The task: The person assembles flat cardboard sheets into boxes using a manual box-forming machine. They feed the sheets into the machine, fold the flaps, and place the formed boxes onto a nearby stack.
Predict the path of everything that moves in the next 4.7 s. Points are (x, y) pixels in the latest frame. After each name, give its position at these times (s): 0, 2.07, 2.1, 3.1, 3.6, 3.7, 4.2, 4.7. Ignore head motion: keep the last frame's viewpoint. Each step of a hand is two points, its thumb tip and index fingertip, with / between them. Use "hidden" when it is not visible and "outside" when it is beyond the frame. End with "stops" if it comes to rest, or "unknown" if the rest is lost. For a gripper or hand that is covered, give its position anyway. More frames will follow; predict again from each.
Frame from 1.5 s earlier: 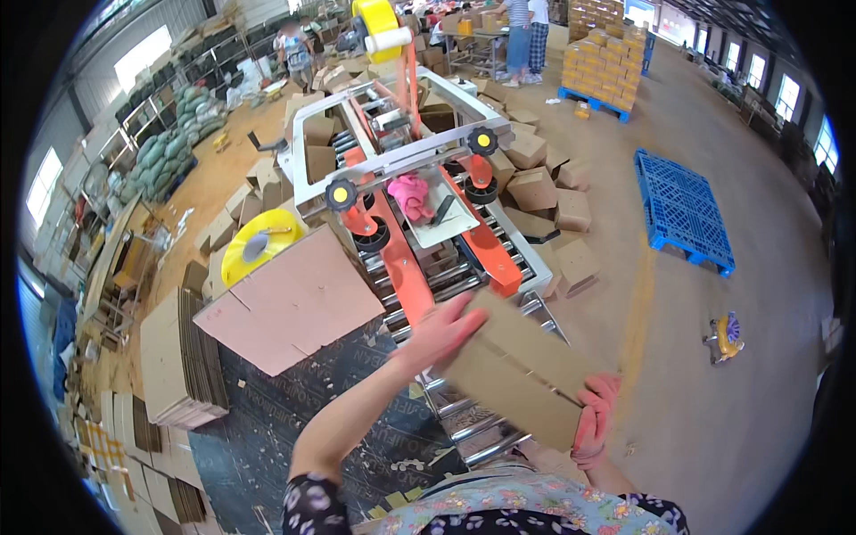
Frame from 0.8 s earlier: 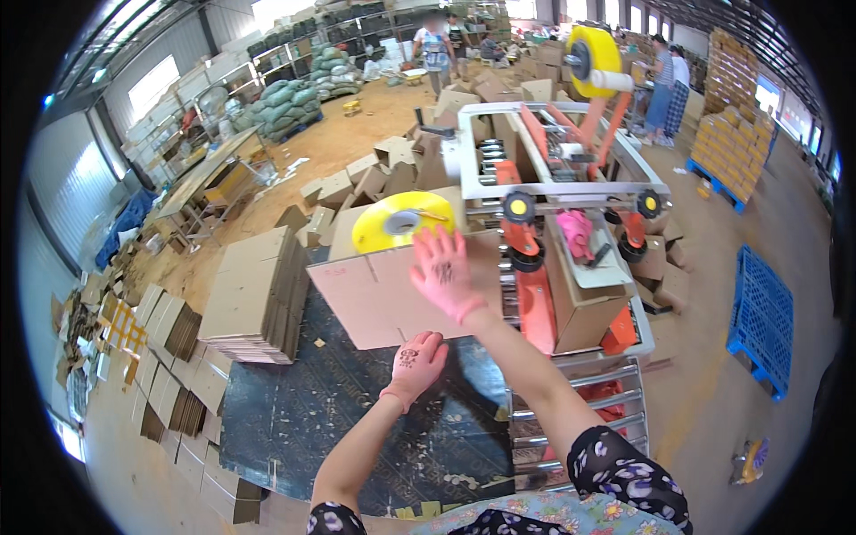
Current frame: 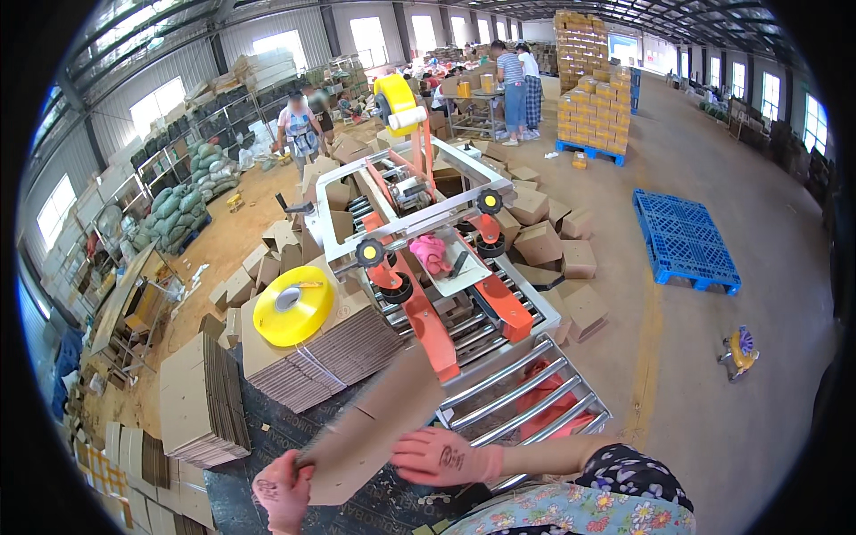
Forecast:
brown cardboard box: (370, 428) (500, 310) (501, 311) hidden hidden hidden hidden hidden
stack of flat cardboard sheets: (201, 399) (201, 399) (201, 399) (201, 399) (213, 405) (217, 416) (268, 488) (337, 498)
left hand: (309, 469)/(296, 457) (504, 355)/(496, 335) (488, 373)/(478, 355) (198, 474)/(208, 472) (213, 471)/(221, 465) (224, 483)/(230, 476) outside outside
right hand: (406, 469)/(398, 453) (523, 344)/(524, 327) (518, 336)/(520, 320) (270, 449)/(272, 444) (275, 427)/(274, 427) (282, 424)/(282, 425) (363, 462)/(365, 454) (436, 482)/(427, 488)

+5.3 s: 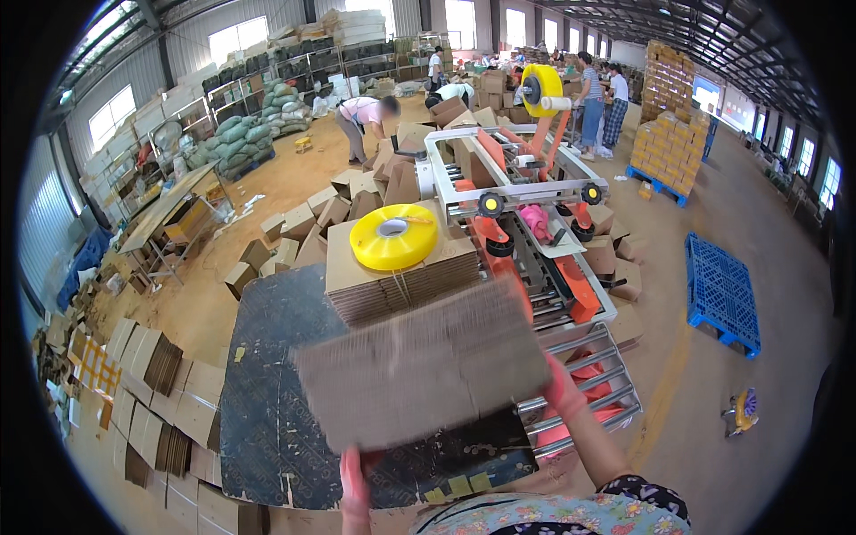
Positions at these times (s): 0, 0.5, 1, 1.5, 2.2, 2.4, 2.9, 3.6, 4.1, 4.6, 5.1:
stack of flat cardboard sheets: (421, 364) (414, 299) stops
brown cardboard box: hidden hidden (439, 353) (540, 398) (557, 379) (614, 337) (578, 278) hidden hidden hidden hidden
brown cardboard box: hidden hidden hidden hidden hidden hidden (426, 337) (513, 399) (515, 412) (606, 329) (571, 270)
left hand: (352, 450)/(372, 443) (414, 410)/(417, 408) (416, 375)/(401, 351) (483, 440)/(472, 445) (493, 366)/(482, 363) (579, 304)/(568, 304) (474, 360)/(471, 354) (443, 419)/(425, 407) (449, 420)/(435, 392) (594, 287)/(590, 277) (419, 348)/(407, 335)
right hand: (536, 349)/(520, 346) (491, 335)/(498, 315) (451, 380)/(455, 365) (533, 448)/(545, 446) (596, 396)/(585, 388) (647, 373)/(641, 367) (471, 326)/(471, 294) (543, 448)/(555, 441) (539, 391)/(527, 363) (627, 365)/(625, 351) (424, 315)/(420, 281)

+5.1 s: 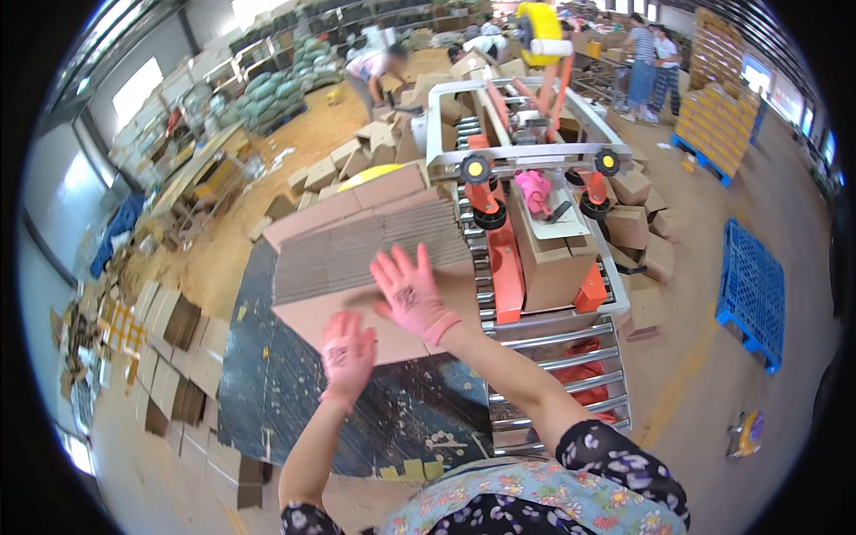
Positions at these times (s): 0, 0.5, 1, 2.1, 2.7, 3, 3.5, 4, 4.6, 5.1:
brown cardboard box: (381, 324) (425, 413) (419, 426) (557, 257) hidden hidden hidden hidden hidden hidden
brown cardboard box: hidden hidden hidden (373, 324) (436, 411) (427, 437) (593, 368) (559, 264) hidden hidden
brown cardboard box: hidden hidden hidden hidden hidden hidden hidden (365, 315) (403, 402) (405, 402)
left hand: (371, 333)/(361, 318) (359, 386)/(343, 395) (384, 430)/(376, 397) (343, 313)/(328, 292) (399, 435)/(391, 427) (378, 436)/(375, 402) (585, 306)/(578, 286) (412, 343)/(413, 335) (344, 364)/(330, 376) (391, 415)/(378, 379)
right hand: (378, 299)/(374, 262) (492, 463)/(497, 452) (455, 385)/(449, 359) (382, 304)/(369, 282) (405, 470)/(406, 468) (439, 391)/(435, 367) (614, 422)/(616, 409) (392, 303)/(388, 269) (481, 455)/(491, 440) (461, 351)/(454, 328)

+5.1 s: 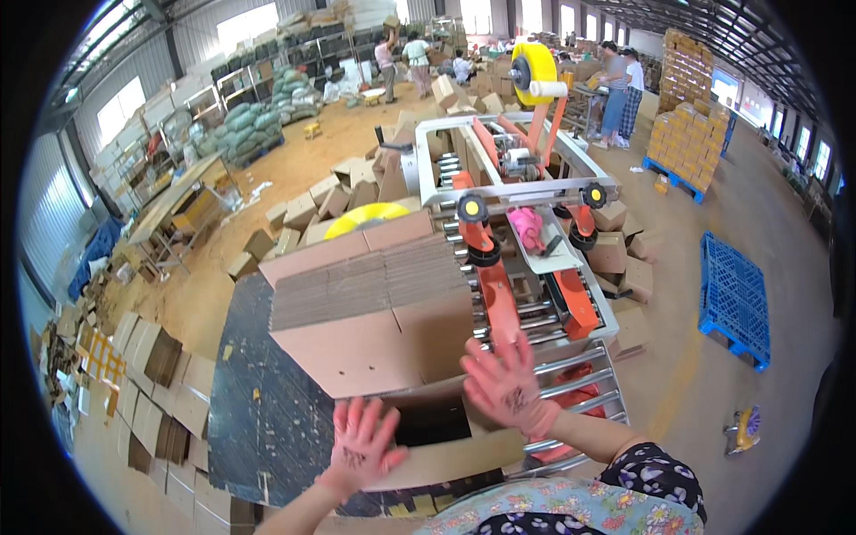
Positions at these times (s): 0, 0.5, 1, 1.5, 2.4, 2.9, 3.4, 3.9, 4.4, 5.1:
brown cardboard box: (428, 439) (592, 379) (550, 299) hidden hidden hidden hidden hidden hidden hidden
brown cardboard box: hidden hidden (366, 353) (402, 427) (537, 410) (565, 299) (532, 269) hidden hidden hidden
brown cardboard box: hidden hidden hidden hidden hidden hidden (368, 378) (437, 460) (514, 417) (554, 289)
left hand: (407, 453)/(391, 417) (574, 326)/(568, 312) (414, 361)/(412, 357) (334, 370)/(327, 380) (496, 371)/(479, 356) (505, 360)/(504, 347) (314, 363)/(300, 359) (408, 497)/(408, 473) (487, 375)/(472, 360) (375, 346)/(361, 325)
right hand: (476, 385)/(470, 363) (621, 430)/(625, 416) (390, 325)/(391, 288) (513, 457)/(510, 444) (592, 435)/(590, 421) (538, 323)/(546, 307) (398, 405)/(396, 399) (450, 496)/(431, 482) (572, 445)/(568, 429) (380, 317)/(378, 285)

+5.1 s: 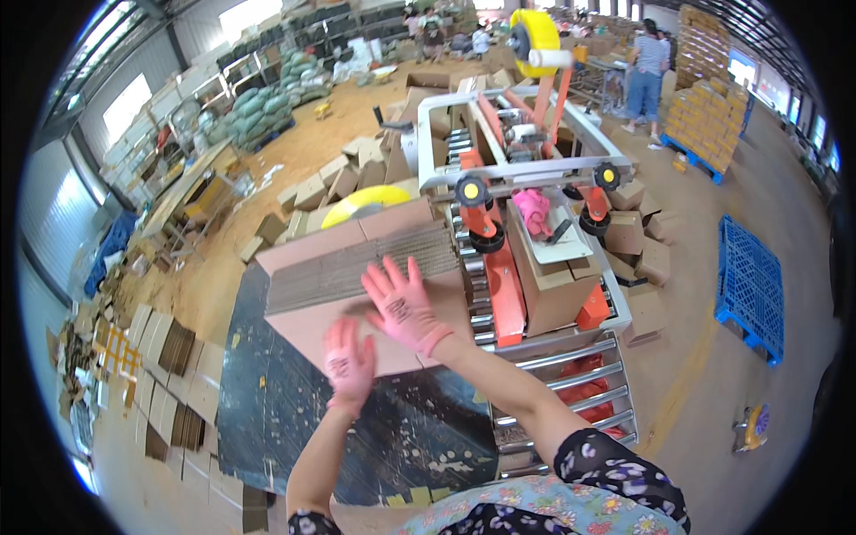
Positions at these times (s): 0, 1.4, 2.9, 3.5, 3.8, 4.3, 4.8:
brown cardboard box: (374, 334) (571, 401) hidden hidden hidden hidden hidden
brown cardboard box: hidden hidden (435, 464) (593, 381) (566, 295) hidden hidden
brown cardboard box: hidden hidden hidden hidden hidden (372, 333) (477, 434)
left hand: (367, 341)/(353, 321) (563, 344)/(558, 329) (408, 497)/(416, 468) (578, 317)/(572, 305) (530, 341)/(529, 324) (319, 340)/(316, 316) (414, 467)/(414, 455)
right hand: (371, 312)/(368, 279) (617, 443)/(621, 429) (449, 462)/(444, 443) (622, 428)/(630, 412) (552, 330)/(563, 315) (366, 373)/(364, 361) (425, 496)/(425, 489)

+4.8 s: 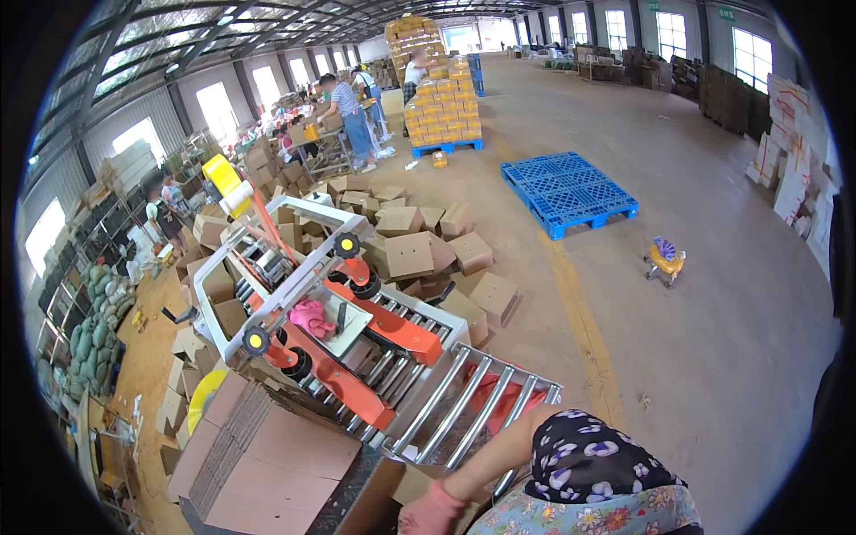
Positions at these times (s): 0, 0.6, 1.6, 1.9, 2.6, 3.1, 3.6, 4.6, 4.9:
brown cardboard box: (401, 502) (441, 455) hidden hidden hidden hidden hidden hidden hidden
brown cardboard box: hidden hidden (282, 488) (367, 514) (414, 505) (387, 363) (343, 356) hidden hidden
brown cardboard box: hidden hidden hidden hidden hidden hidden (274, 493) outside (429, 464)
left hand: outside (385, 437)/(371, 423) (246, 515)/(230, 510) (328, 532)/outside (352, 500)/(336, 488) (405, 378)/(395, 364) (251, 503)/(230, 493) outside (378, 446)/(359, 431)
right hand: outside (515, 439)/(501, 426) (307, 514)/(300, 508) (439, 524)/(437, 511) (477, 481)/(459, 469) (434, 371)/(427, 358) (279, 490)/(257, 476) (411, 497)/(383, 485) (499, 448)/(485, 443)

